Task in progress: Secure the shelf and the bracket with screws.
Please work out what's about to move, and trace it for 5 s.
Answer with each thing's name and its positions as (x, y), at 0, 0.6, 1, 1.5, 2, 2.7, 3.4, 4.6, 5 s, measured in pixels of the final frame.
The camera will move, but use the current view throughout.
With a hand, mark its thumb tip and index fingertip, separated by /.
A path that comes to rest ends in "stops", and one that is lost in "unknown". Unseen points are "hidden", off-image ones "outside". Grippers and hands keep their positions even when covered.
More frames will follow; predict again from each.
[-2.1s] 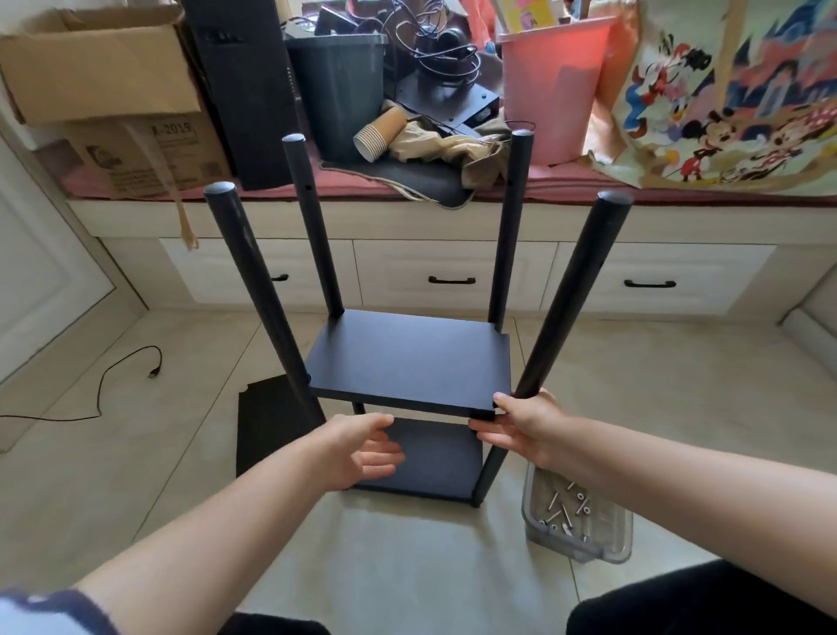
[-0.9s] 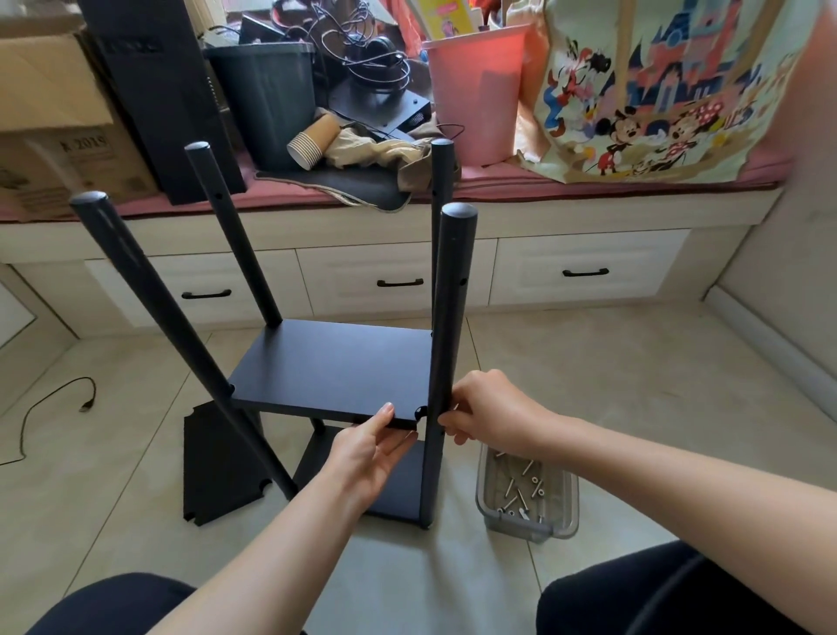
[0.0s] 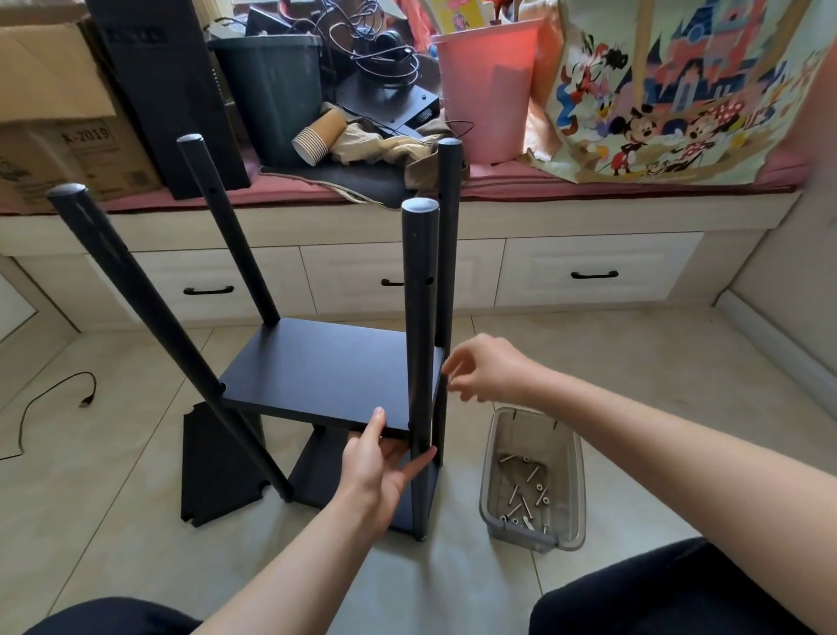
black four-post shelf rack: (333, 374) (334, 371) (341, 365) (352, 360) (361, 361) (361, 361) (350, 363) stops
left hand: (385, 411)/(396, 416) (387, 408)/(396, 412) (395, 398)/(403, 401) (404, 386)/(412, 388) (407, 389)/(410, 397) (421, 387)/(425, 390) (425, 392)/(427, 395) (426, 393)/(436, 396) (425, 393)/(435, 396)
right hand: (452, 385)/(444, 374) (429, 321)/(430, 306) (458, 342)/(457, 319) (535, 482)/(525, 479) (508, 513)/(510, 503) (518, 494)/(527, 488) (476, 439)/(489, 433) (455, 420)/(463, 421) (457, 419)/(460, 420)

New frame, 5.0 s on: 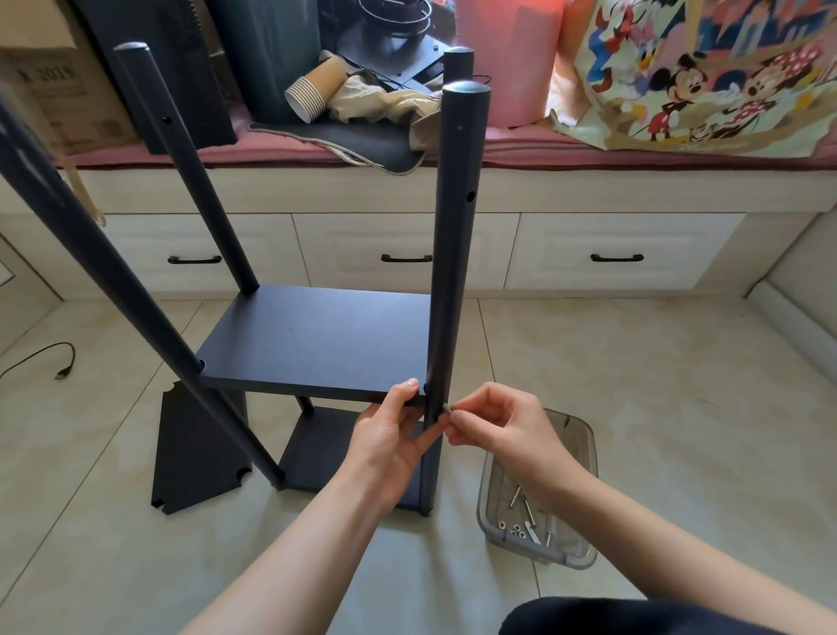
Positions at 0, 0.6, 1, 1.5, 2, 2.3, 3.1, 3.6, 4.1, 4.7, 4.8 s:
black four-post shelf rack: (327, 344) (328, 343) (328, 344) (329, 345) (328, 345) (321, 351) (321, 347) (333, 339) (344, 340) (354, 339) (356, 338)
left hand: (417, 383)/(430, 387) (418, 385)/(429, 389) (418, 383)/(432, 389) (414, 383)/(427, 390) (417, 386)/(430, 379) (387, 393)/(402, 429) (436, 427)/(426, 362) (429, 420)/(431, 373) (430, 421)/(427, 382) (430, 420)/(427, 376) (430, 419)/(428, 374)
right hand: (454, 417)/(457, 418) (453, 417)/(460, 420) (451, 412)/(456, 415) (444, 407)/(459, 395) (446, 407)/(423, 375) (425, 424)/(404, 384) (447, 380)/(442, 364) (431, 362)/(425, 383) (521, 465)/(515, 469) (513, 524)/(505, 526) (515, 523)/(506, 522)

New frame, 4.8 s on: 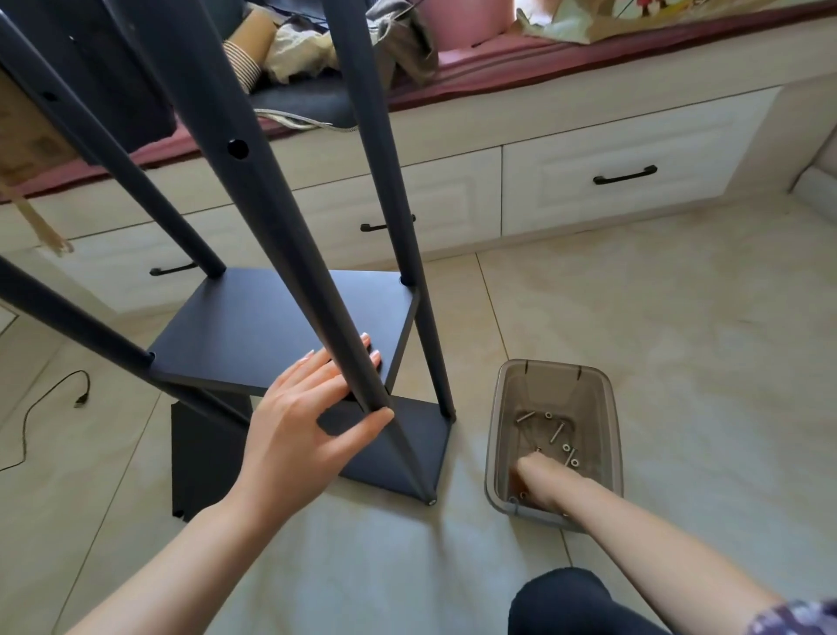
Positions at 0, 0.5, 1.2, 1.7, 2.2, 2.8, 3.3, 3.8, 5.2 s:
black four-post shelf rack: (284, 331) (283, 333) (275, 330) (88, 351) outside (34, 568) (70, 572) (68, 570) (78, 568)
left hand: (386, 409)/(383, 356) (388, 409)/(378, 351) (384, 392)/(363, 333) (159, 347)/(136, 312) outside (28, 609)/(38, 585) (54, 610)/(58, 593) (25, 628)/(53, 595) (43, 616)/(47, 595)
right hand: (536, 488)/(527, 488) (528, 470)/(526, 466) (392, 373)/(381, 390) (197, 318)/(206, 335) (39, 445)/(46, 445) (58, 545)/(56, 551) (91, 564)/(82, 571) (90, 570)/(88, 588) (89, 570)/(96, 598)

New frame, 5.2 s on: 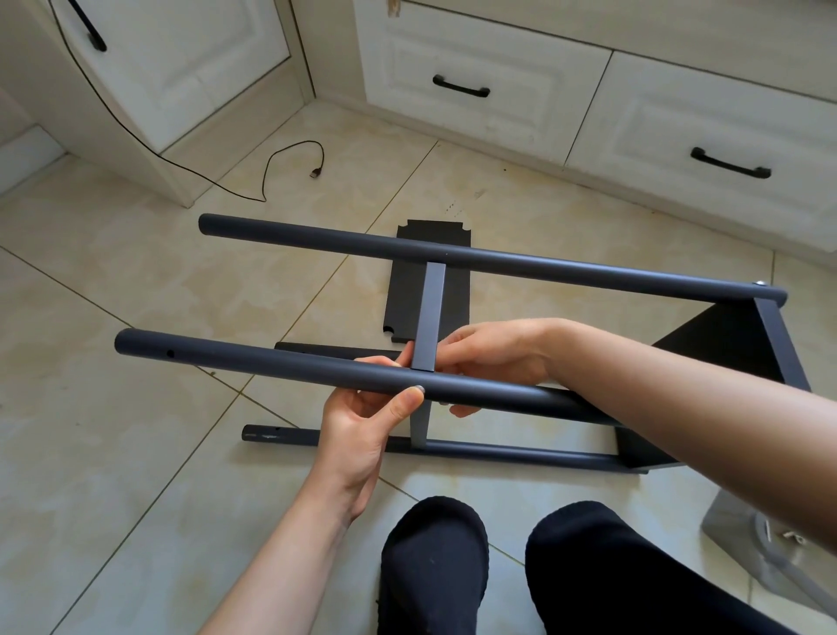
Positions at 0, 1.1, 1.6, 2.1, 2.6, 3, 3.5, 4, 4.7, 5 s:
black four-post shelf rack: (425, 360) (426, 358) (427, 358) (425, 358) (425, 357) (426, 358) (426, 358) (425, 357) (426, 354) (439, 313)
silver screw: hidden hidden hidden hidden hidden hidden hidden hidden (421, 383) (445, 341)
left hand: (425, 393)/(401, 368) (420, 391)/(403, 367) (424, 391)/(403, 369) (422, 390)/(403, 368) (421, 391)/(402, 367) (419, 390)/(402, 366) (419, 389)/(404, 366) (418, 389)/(403, 367) (401, 372)/(400, 350) (422, 325)/(421, 311)
right hand: (420, 363)/(414, 388) (423, 361)/(426, 381) (428, 363)/(435, 381) (427, 366)/(435, 388) (428, 364)/(429, 384) (429, 364)/(432, 383) (426, 366)/(429, 382) (430, 370)/(434, 384) (441, 381)/(443, 385) (465, 341)/(466, 356)

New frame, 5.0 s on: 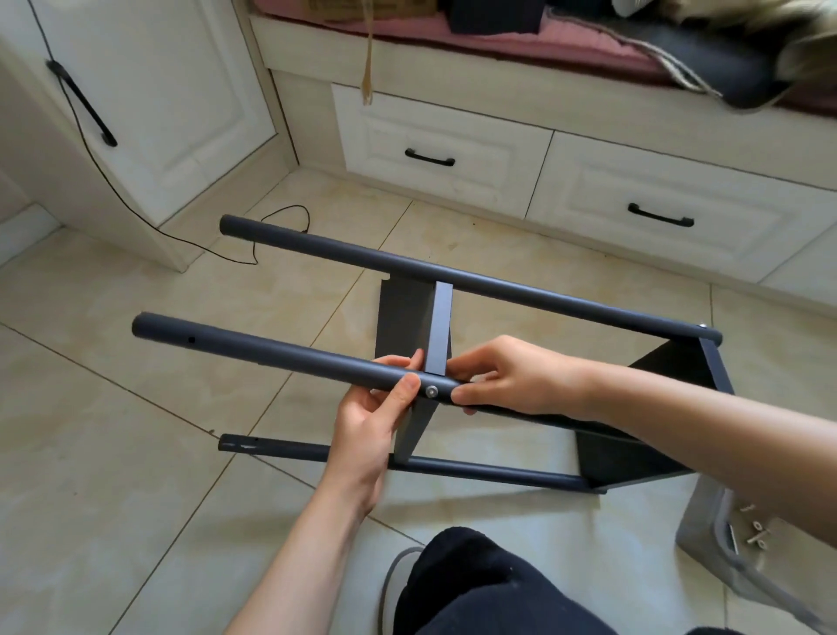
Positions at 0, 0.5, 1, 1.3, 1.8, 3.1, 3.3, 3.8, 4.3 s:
black four-post shelf rack: (425, 368) (500, 290) (607, 293) (672, 314) (699, 305) (733, 365) (740, 370) (745, 381) (772, 390)
silver screw: (432, 391) (549, 313) (738, 325) (829, 356) outside hidden hidden hidden hidden
left hand: (412, 379)/(410, 366) (545, 281)/(530, 275) (776, 287)/(728, 274) outside/(832, 299) outside (737, 441)/(786, 400) (710, 452)/(759, 406) (580, 434)/(577, 439) (587, 376)/(612, 348)
right hand: (448, 390)/(450, 403) (563, 325)/(544, 326) (737, 344)/(714, 312) (831, 398)/(820, 323) (836, 416)/outside outside outside outside outside

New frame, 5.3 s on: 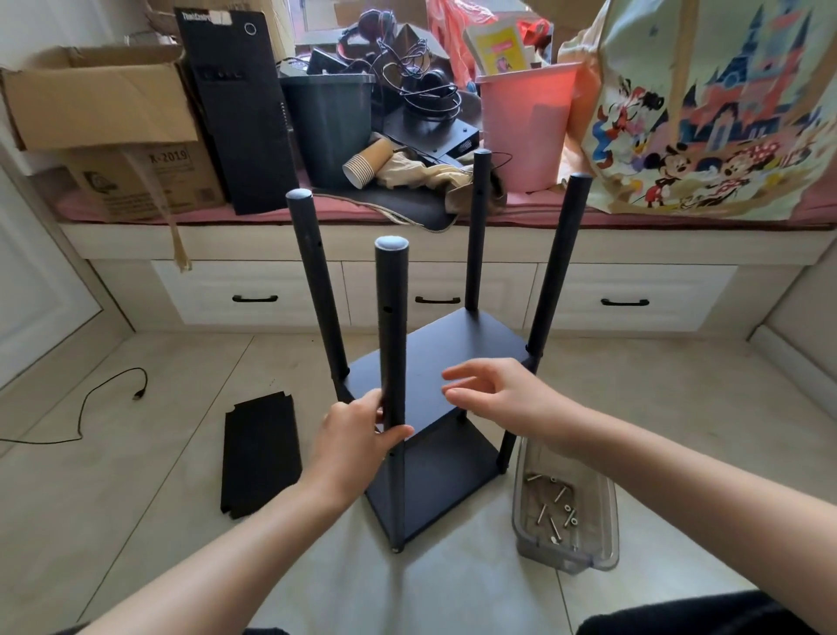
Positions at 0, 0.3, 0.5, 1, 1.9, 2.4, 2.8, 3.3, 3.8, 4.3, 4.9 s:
black four-post shelf rack: (435, 369) (456, 376) (460, 376) (455, 376) (422, 388) (426, 393) (427, 393) (427, 392) (424, 390) (423, 390) (428, 375)
left hand: (413, 426)/(398, 399) (466, 440)/(448, 427) (428, 447)/(421, 441) (418, 418)/(414, 413) (430, 451)/(421, 442) (457, 451)/(446, 437) (465, 465)/(466, 445) (461, 458)/(455, 437) (458, 456)/(449, 437) (460, 486)/(443, 443) (479, 451)/(459, 412)
right hand: (447, 394)/(441, 379) (441, 386)/(439, 372) (446, 387)/(443, 373) (446, 408)/(440, 389) (490, 411)/(480, 387) (491, 439)/(487, 412) (482, 445)/(472, 422) (484, 446)/(481, 434) (475, 442)/(462, 419) (474, 439)/(460, 407) (544, 435)/(538, 425)

